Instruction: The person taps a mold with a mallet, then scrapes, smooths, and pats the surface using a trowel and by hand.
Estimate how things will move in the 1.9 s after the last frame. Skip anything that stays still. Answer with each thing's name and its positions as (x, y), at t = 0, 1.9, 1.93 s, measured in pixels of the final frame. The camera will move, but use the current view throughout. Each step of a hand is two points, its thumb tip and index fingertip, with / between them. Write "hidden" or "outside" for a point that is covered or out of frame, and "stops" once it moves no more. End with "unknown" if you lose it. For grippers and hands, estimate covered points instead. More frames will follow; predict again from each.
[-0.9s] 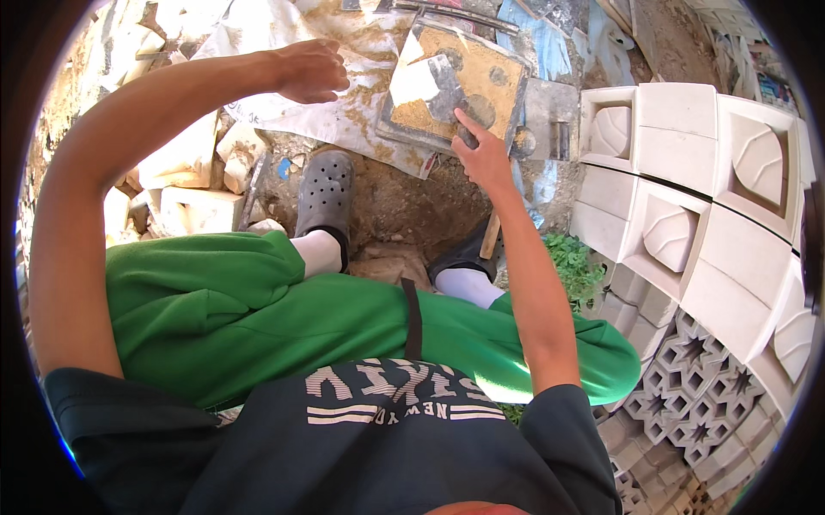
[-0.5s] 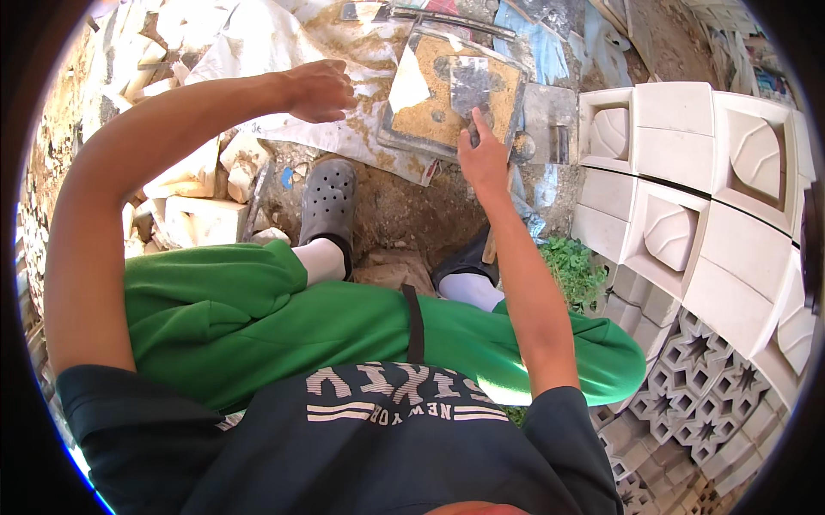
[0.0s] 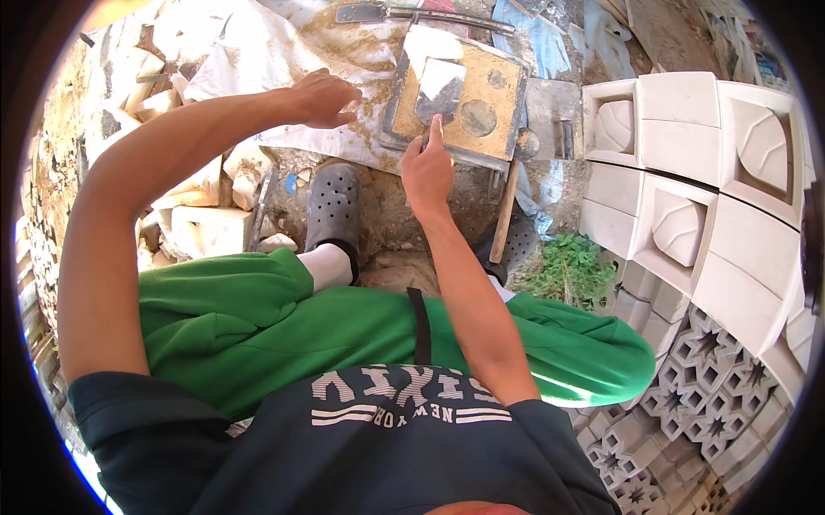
metal scraper trowel with dark handle: (438, 99) (496, 97) (500, 101)
left hand: (351, 118)/(350, 106) (418, 77)/(423, 38) (426, 81)/(435, 44)
right hand: (414, 142)/(435, 119) (472, 132)/(492, 118) (475, 135)/(495, 121)

